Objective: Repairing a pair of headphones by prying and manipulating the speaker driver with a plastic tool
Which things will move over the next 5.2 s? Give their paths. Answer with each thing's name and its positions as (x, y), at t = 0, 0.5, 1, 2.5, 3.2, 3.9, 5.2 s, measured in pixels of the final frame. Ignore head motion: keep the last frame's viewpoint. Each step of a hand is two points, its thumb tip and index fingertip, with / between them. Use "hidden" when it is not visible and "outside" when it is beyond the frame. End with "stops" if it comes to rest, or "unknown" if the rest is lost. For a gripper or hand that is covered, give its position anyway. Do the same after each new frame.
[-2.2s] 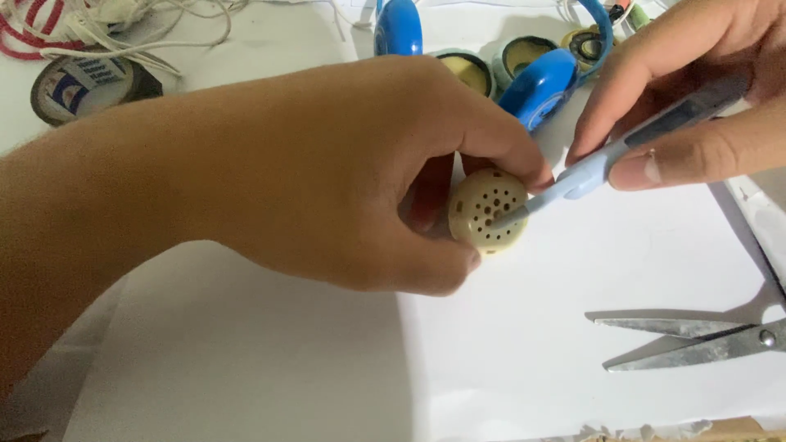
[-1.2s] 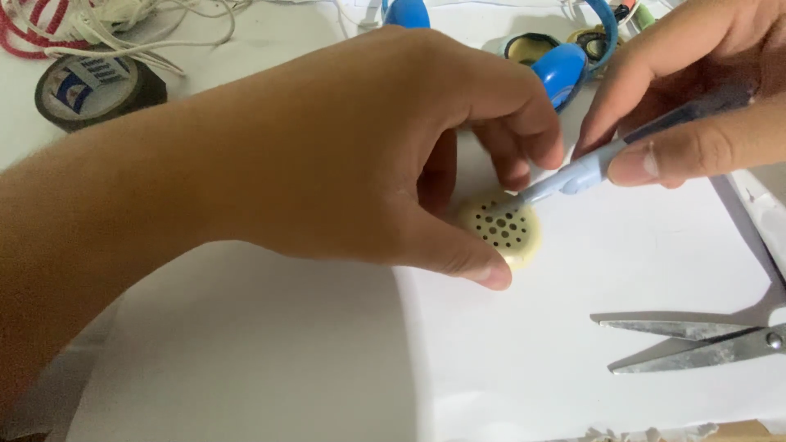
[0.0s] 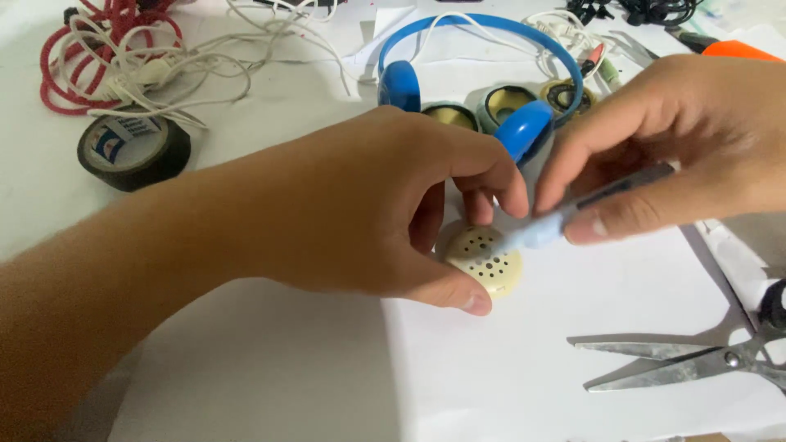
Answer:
light blue plastic tool: (577, 214) (570, 199) (577, 200) (582, 193) (561, 215) (565, 200) (568, 220)
left hand: (476, 312)/(508, 226) (479, 312)/(518, 205) (479, 308)/(522, 188) (468, 309)/(501, 222) (479, 313)/(498, 229) (479, 314)/(499, 229) (477, 316)/(468, 242)
right hand: (575, 234)/(530, 222) (577, 230)/(540, 226) (578, 225)/(538, 212) (595, 223)/(551, 199) (579, 231)/(530, 212) (577, 226)/(531, 202) (582, 232)/(536, 210)

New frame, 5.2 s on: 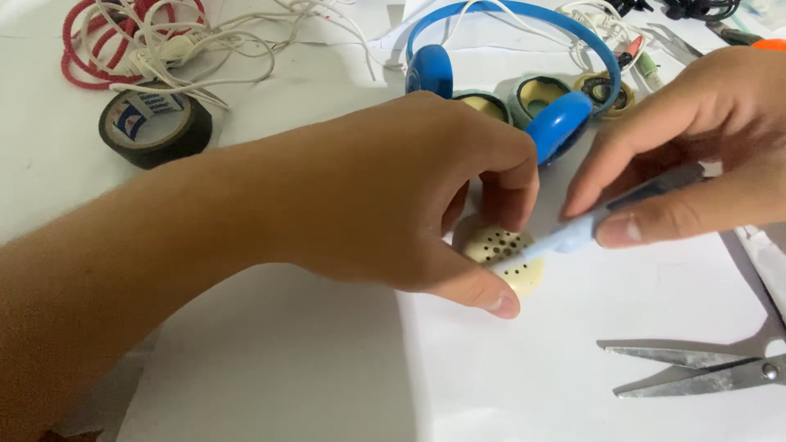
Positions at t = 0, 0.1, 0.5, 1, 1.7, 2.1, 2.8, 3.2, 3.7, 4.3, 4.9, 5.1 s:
light blue plastic tool: (596, 221) (599, 198) (613, 213) (607, 200) (608, 219) (590, 205) (598, 220) (586, 190) (596, 220) (594, 206) stops
left hand: (503, 316)/(495, 238) (508, 319)/(499, 239) (508, 317)/(501, 242) (506, 315)/(502, 245) (501, 315)/(516, 223) (496, 311)/(523, 212) (500, 313)/(537, 187) (493, 312)/(533, 197) (493, 310)/(528, 205) stops
right hand: (610, 233)/(563, 209) (612, 228)/(567, 202) (621, 231)/(578, 208) (616, 229)/(570, 200) (612, 227)/(569, 207) (601, 221)/(558, 207) (606, 225)/(560, 214) (598, 219)/(555, 204) (606, 235)/(557, 214) (614, 236)/(563, 210) (618, 235)/(572, 205) (624, 240)/(572, 204)

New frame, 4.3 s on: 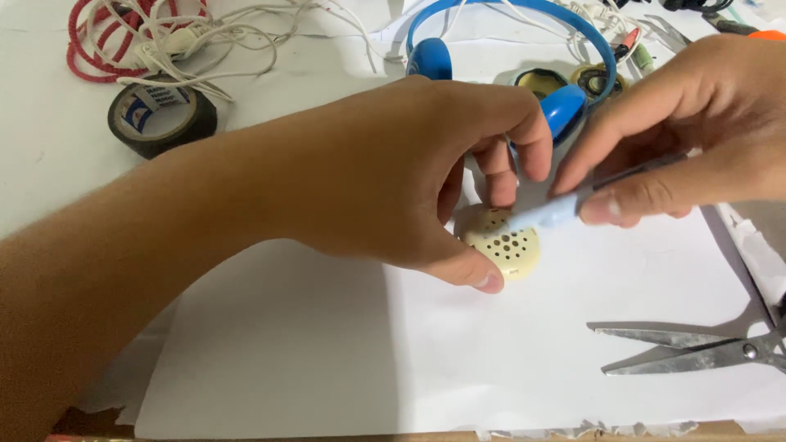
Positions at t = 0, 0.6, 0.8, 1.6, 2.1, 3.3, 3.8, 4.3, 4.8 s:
light blue plastic tool: (587, 196) (586, 197) (586, 196) (610, 205) (600, 209) outside outside (701, 1) (682, 18)
round cream speaker driver: (502, 243) (492, 245) (497, 243) (508, 241) (499, 244) outside outside (435, 109) (454, 211)
left hand: (488, 294)/(521, 193) (488, 295)/(522, 192) (489, 293)/(523, 194) (492, 294)/(523, 197) (490, 294)/(522, 196) outside outside (505, 209)/(489, 191) (518, 209)/(493, 195)
right hand: (605, 226)/(557, 201) (610, 224)/(566, 196) (615, 229)/(566, 195) (616, 229)/(573, 202) (603, 221)/(560, 187) outside/(709, 39) unknown

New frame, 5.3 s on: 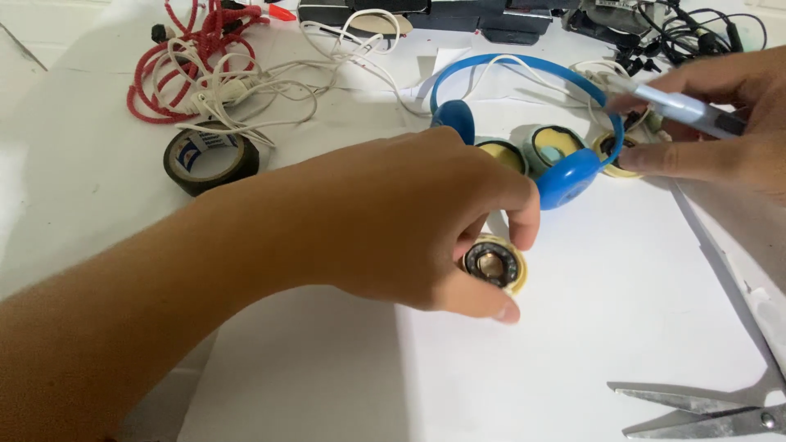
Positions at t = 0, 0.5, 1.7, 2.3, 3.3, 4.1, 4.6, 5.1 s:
light blue plastic tool: (682, 108) (715, 158) (686, 149) (672, 261) (611, 256) stops
round cream speaker driver: (493, 264) (528, 260) (637, 177) (640, 166) stops
round cream speaker driver: (619, 153) (646, 246) (546, 297) (534, 287) (528, 305) (533, 299) (528, 298) (537, 301)
left hand: (516, 329)/(509, 259) (523, 303)/(561, 252) (540, 328)/(526, 301) (524, 324)/(542, 258) (508, 333)/(540, 283) (512, 330)/(520, 288) (512, 328)/(520, 292) (507, 324)/(528, 279)
right hand: (617, 164)/(610, 111) (668, 239)/(646, 132) (643, 206)/(616, 178) (680, 281)/(583, 253) (619, 281)/(579, 272) (591, 303)/(548, 276) unknown

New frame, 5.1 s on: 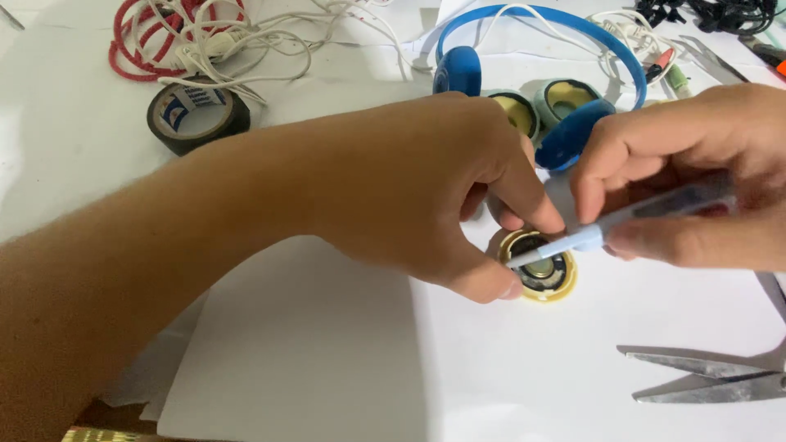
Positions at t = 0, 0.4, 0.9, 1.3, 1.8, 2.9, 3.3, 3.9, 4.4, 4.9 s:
round cream speaker driver: (539, 264) (533, 265) (529, 262) (528, 261) (525, 256) (522, 254) (529, 260) stops
left hand: (507, 292)/(530, 246) (533, 313)/(547, 256) (513, 307)/(530, 251) (532, 317)/(533, 254) (511, 297)/(540, 248) (517, 298)/(547, 256) (510, 303)/(533, 213) (505, 299)/(545, 212) stops
right hand: (677, 229)/(662, 219) (606, 247)/(577, 240) (611, 246)/(579, 236) (606, 240)/(574, 228) (611, 239)/(580, 227) (611, 235)/(579, 222) (614, 239)/(583, 225) (616, 240)/(583, 228) (613, 233)/(581, 227) (632, 230)/(574, 228)

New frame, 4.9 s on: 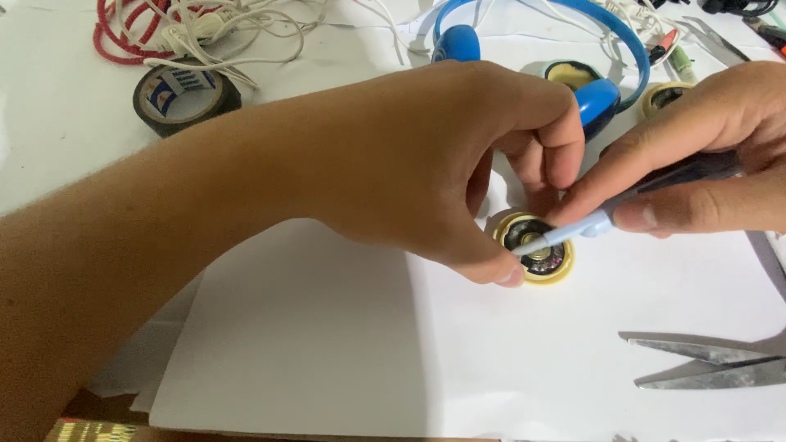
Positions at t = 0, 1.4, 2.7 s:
light blue plastic tool: (620, 209) (646, 199) (619, 193)
left hand: (507, 284)/(550, 199) (510, 279)/(546, 188) (522, 291)/(551, 199)
right hand: (638, 218)/(579, 216) (549, 189)/(526, 187) (537, 196)/(518, 191)

